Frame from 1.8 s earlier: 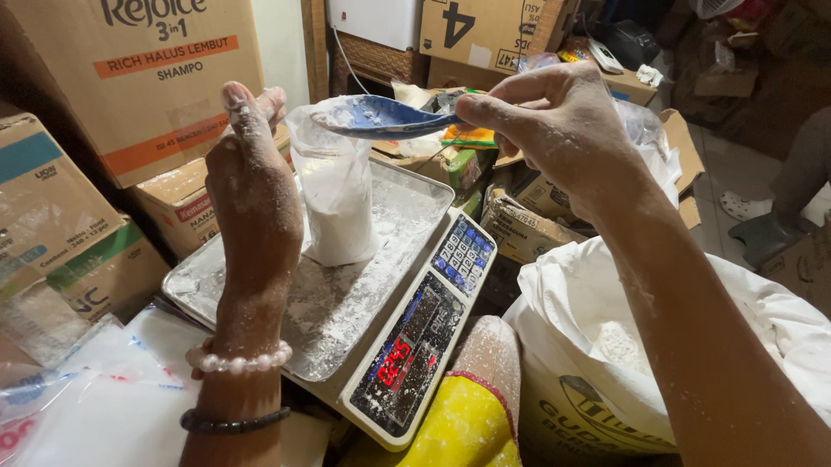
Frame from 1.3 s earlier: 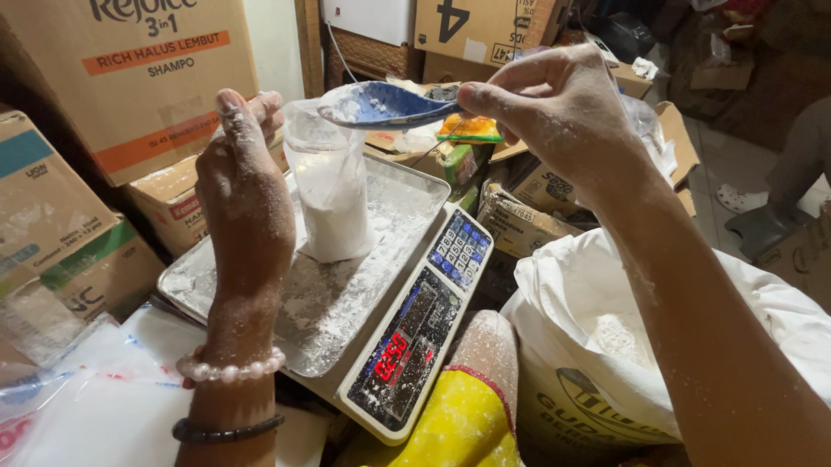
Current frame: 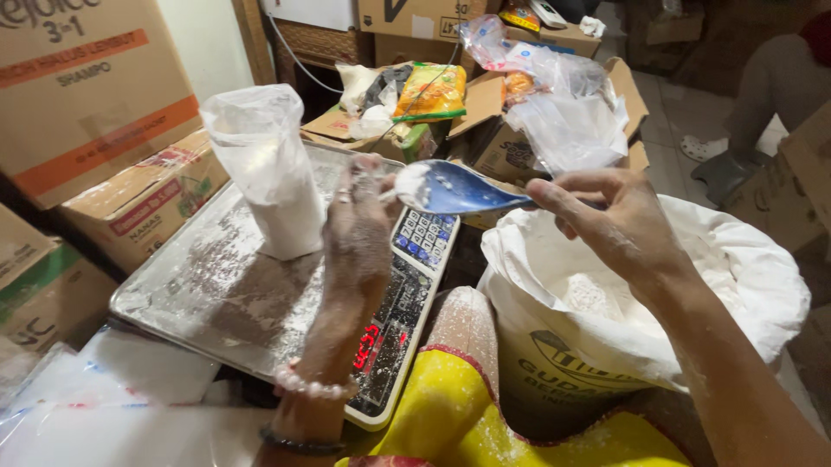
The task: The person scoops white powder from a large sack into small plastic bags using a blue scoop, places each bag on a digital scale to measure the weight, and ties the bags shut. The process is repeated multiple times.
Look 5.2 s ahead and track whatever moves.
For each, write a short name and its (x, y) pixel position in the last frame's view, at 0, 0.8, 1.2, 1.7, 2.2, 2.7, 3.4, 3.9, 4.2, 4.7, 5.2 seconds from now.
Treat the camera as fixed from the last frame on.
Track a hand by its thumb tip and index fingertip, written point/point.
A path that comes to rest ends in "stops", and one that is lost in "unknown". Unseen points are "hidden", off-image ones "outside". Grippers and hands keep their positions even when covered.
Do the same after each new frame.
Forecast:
blue plastic spoon: (465, 192) (609, 293) hidden hidden hidden hidden hidden hidden hidden hidden hidden
small plastic bag of white powder: (270, 179) (270, 179) (270, 179) (270, 179) (270, 179) (259, 180) (253, 187) (247, 175) (236, 181) (268, 190) (283, 213)
left hand: (356, 172)/(379, 159) (548, 196)/(545, 207) (493, 175)/(515, 192) (293, 142)/(318, 154) (157, 77)/(183, 131) (182, 102)/(186, 115) (167, 112)/(163, 111) (134, 101)/(98, 67) (213, 137)/(211, 117) (247, 192)/(241, 145) (281, 162)/(269, 177)
right hand: (536, 192)/(538, 215) (623, 266)/(646, 261) (511, 217)/(510, 205) (329, 139)/(340, 156) (249, 114)/(275, 134) (257, 98)/(259, 93) (251, 77)/(229, 66) (246, 63)/(248, 39) (235, 191)/(239, 132) (206, 128)/(217, 151) (213, 168)/(227, 150)

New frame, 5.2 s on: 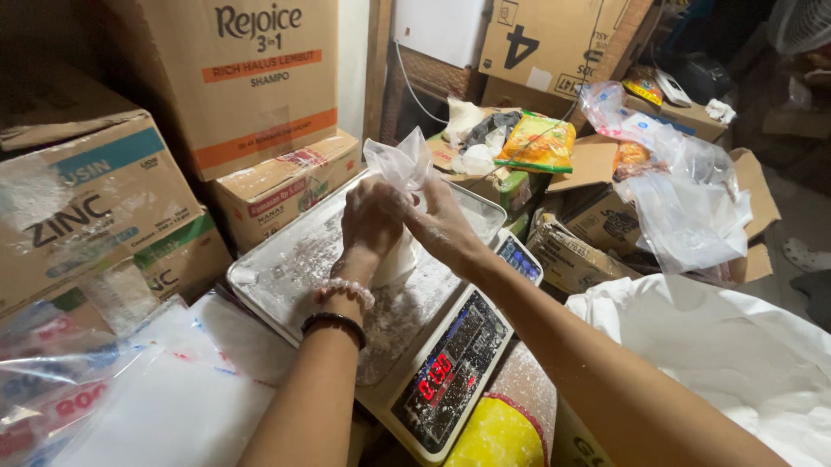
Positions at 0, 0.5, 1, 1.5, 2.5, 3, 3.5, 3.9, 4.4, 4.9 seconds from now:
small plastic bag of white powder: (400, 233) (393, 224) hidden hidden (379, 261) (380, 256) (397, 269) (390, 233) (391, 224) (387, 229)
left hand: (412, 189)/(396, 199) (392, 172)/(381, 195) (398, 167)/(392, 183) (397, 163)/(399, 194) (420, 219)/(412, 228) (402, 185)/(401, 131) (374, 204)/(380, 214) (392, 174)/(384, 183) (385, 194)/(388, 204) (385, 203)/(378, 208)
right hand: (383, 192)/(386, 175) (392, 158)/(386, 197) (379, 166)/(356, 195) (376, 185)/(351, 196) (427, 209)/(425, 204) (403, 162)/(402, 165) (401, 176)/(393, 176) (400, 164)/(385, 172) (390, 209)/(376, 220) (387, 222)/(373, 237)

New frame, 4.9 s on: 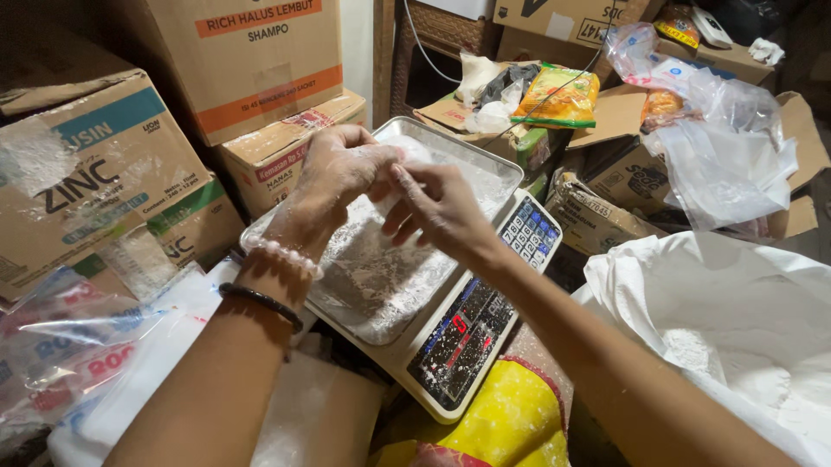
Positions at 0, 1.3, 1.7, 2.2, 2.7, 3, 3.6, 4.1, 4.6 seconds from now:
small plastic bag of white powder: (396, 179) (396, 217) (401, 219) (402, 217) (402, 214) (402, 217) (400, 219) (409, 222) (392, 217)
left hand: (394, 153)/(387, 159) (390, 167)/(386, 161) (402, 158)/(398, 162) (388, 149)/(392, 147) (390, 144)/(393, 154) (402, 139)/(398, 147) (398, 162)/(407, 150) (403, 152)/(408, 169) (351, 148)/(375, 166)
right hand: (396, 172)/(382, 190) (408, 157)/(393, 149) (414, 163)/(408, 152) (409, 153)/(411, 142) (409, 162)/(396, 153) (402, 150)/(410, 151) (392, 141)/(403, 142) (384, 135)/(403, 145) (422, 137)/(398, 153)

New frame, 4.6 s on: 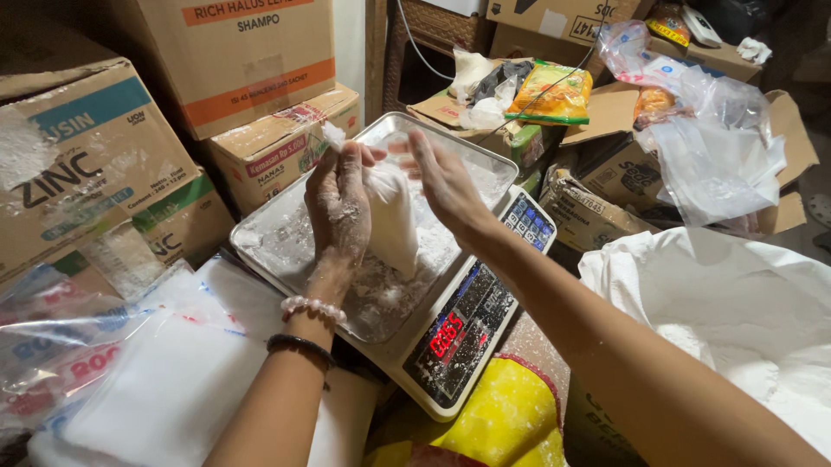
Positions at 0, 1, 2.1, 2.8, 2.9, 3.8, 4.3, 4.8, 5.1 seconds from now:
small plastic bag of white powder: (388, 214) (464, 253) (706, 323) outside outside hidden hidden hidden hidden
left hand: (346, 143)/(370, 163) (417, 163)/(456, 180) (674, 234)/(709, 254) outside outside outside (814, 322)/(817, 353) (464, 280)/(477, 297) (358, 313)/(376, 331)
right hand: (418, 133)/(393, 149) (516, 218)/(469, 234) (805, 335)/(705, 320) outside outside outside outside/(808, 316) (494, 323)/(462, 293) (343, 453)/(320, 435)

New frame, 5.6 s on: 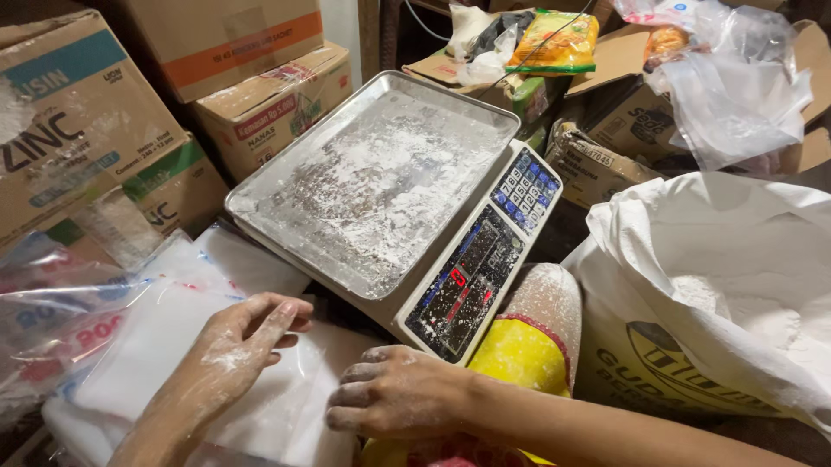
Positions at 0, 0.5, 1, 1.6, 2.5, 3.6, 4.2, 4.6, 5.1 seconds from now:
small clear plastic bag: (292, 396) (294, 403) (341, 278) (439, 204) (488, 201) (581, 232) (600, 246) (619, 201) (612, 263)
left hand: (293, 304)/(305, 316) (269, 321)/(286, 351) (347, 363)/(355, 352) (376, 287)/(379, 299) (451, 223)/(442, 237) (551, 176)/(585, 177) (579, 172)/(619, 202) (654, 186)/(658, 208) (632, 269)/(688, 250)
right hand: (354, 429)/(331, 420) (337, 427)/(355, 409) (354, 198)/(349, 214) (509, 118)/(531, 97) (556, 205)/(548, 194) (644, 220)/(614, 208) (651, 226)/(616, 217) (660, 238)/(660, 229) (630, 258)/(644, 261)

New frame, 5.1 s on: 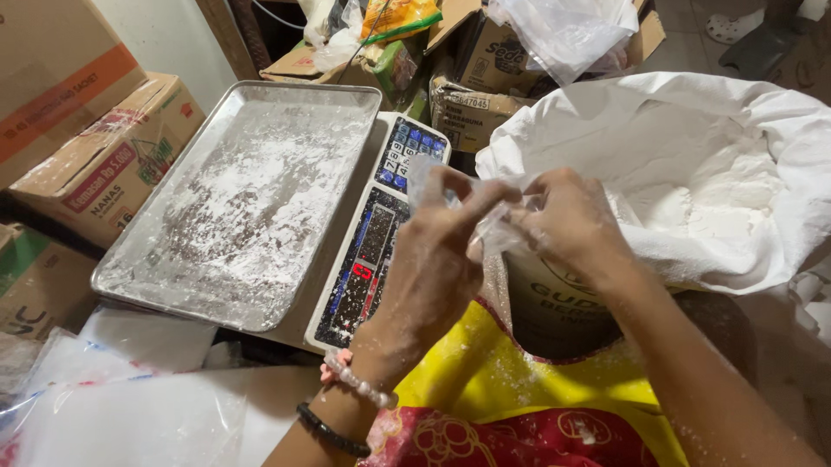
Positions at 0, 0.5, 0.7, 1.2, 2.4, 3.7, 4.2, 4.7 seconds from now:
small clear plastic bag: (487, 221) (469, 216) (481, 210) (470, 198) (577, 115) (587, 175) (585, 182) (603, 178)
clear powder-coated plastic scoop: (594, 209) (594, 209) (594, 209) (594, 209) (657, 127) (630, 195) (717, 132) (702, 148)
left hand: (484, 229)/(520, 197) (444, 216)/(475, 186) (452, 220)/(479, 180) (434, 196)/(459, 159) (522, 95)/(563, 52) (560, 164)/(578, 154) (558, 168)/(562, 167) (586, 161)/(586, 158)
right hand: (497, 211)/(516, 208) (480, 260)/(485, 196) (464, 252)/(478, 221) (524, 253)/(528, 225) (629, 182)/(610, 149) (631, 161)/(619, 166) (780, 102)/(747, 112) (736, 94)/(721, 105)

